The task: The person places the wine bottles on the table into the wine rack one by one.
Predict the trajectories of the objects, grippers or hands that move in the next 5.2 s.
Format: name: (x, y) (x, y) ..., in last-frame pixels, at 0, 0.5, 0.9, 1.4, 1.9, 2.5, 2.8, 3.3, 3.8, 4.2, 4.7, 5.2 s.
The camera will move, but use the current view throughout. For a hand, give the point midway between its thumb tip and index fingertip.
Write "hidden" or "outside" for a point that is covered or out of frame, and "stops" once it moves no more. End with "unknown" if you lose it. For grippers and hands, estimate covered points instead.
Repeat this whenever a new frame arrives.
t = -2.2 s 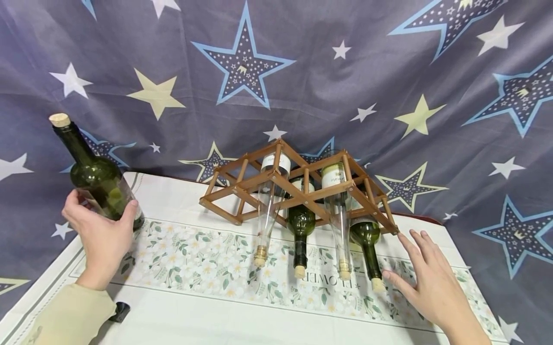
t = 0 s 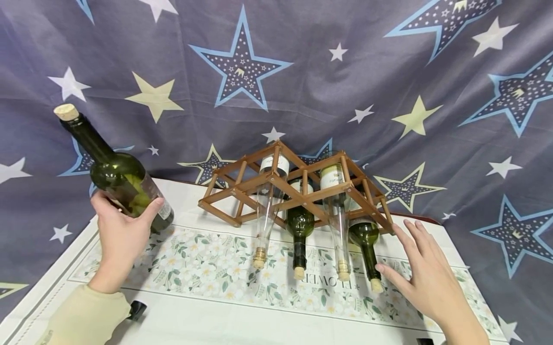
green wine bottle with brown and cream label: (124, 180) (136, 173) (157, 171) (171, 168) (185, 171) (206, 180) (223, 187) (237, 196) (242, 200) (247, 197) (260, 196) (265, 198)
left hand: (131, 190) (150, 185) (170, 181) (186, 179) (202, 177) (231, 185) (241, 188) (255, 201) (262, 205) (261, 204) (234, 188) (219, 190)
right hand: (377, 245) (369, 240) (356, 236) (340, 231) (323, 230) (300, 232) (297, 231) (292, 233) (293, 233) (296, 233) (304, 229) (310, 227)

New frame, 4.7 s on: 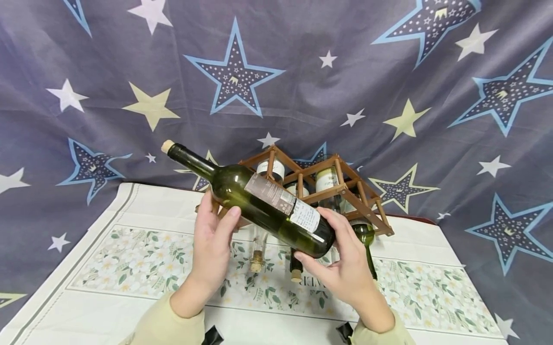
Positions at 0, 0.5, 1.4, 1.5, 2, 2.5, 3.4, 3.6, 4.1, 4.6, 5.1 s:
green wine bottle with brown and cream label: (255, 198) (259, 200) (267, 210) (268, 211) (268, 217) (269, 221) (267, 221) (264, 219) (254, 218) (241, 219) (226, 221)
left hand: (229, 191) (214, 193) (224, 200) (223, 199) (222, 203) (226, 212) (226, 217) (224, 216) (213, 217) (197, 221) (181, 228)
right hand: (298, 230) (304, 227) (317, 222) (318, 222) (321, 221) (325, 216) (330, 209) (331, 209) (336, 209) (343, 214) (356, 221)

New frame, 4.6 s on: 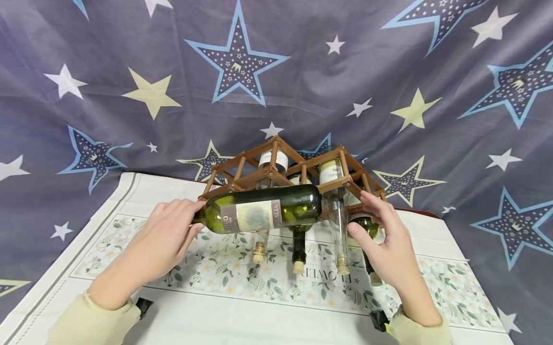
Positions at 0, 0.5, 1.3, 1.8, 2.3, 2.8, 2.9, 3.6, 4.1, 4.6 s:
green wine bottle with brown and cream label: (244, 212) (228, 214) (203, 221) (188, 229) (188, 239) (185, 241) (186, 241) (192, 238) (195, 239) (204, 244)
left hand: (199, 213) (183, 220) (158, 231) (145, 241) (144, 253) (145, 258) (146, 258) (153, 259) (158, 264) (172, 277)
right hand: (348, 208) (361, 215) (371, 225) (377, 231) (381, 234) stops

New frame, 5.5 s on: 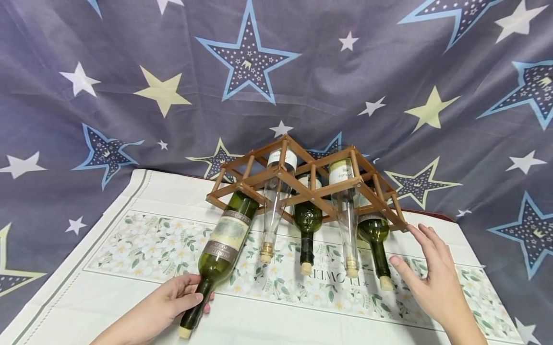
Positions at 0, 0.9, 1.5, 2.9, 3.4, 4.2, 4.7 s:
green wine bottle with brown and cream label: (224, 244) (231, 234) (235, 227) (240, 212) (242, 206) (243, 201) (244, 199)
left hand: (201, 285) (209, 271) (214, 263) (223, 243) (228, 237) (231, 229) (232, 225)
right hand: (392, 241) (392, 240) (392, 242) (390, 253) stops

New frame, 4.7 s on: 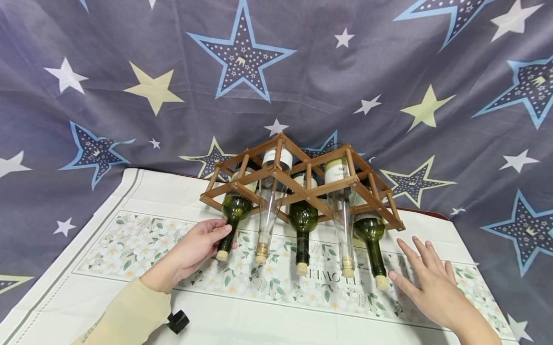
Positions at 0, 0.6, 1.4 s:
left hand: (227, 225) (226, 225) (216, 221)

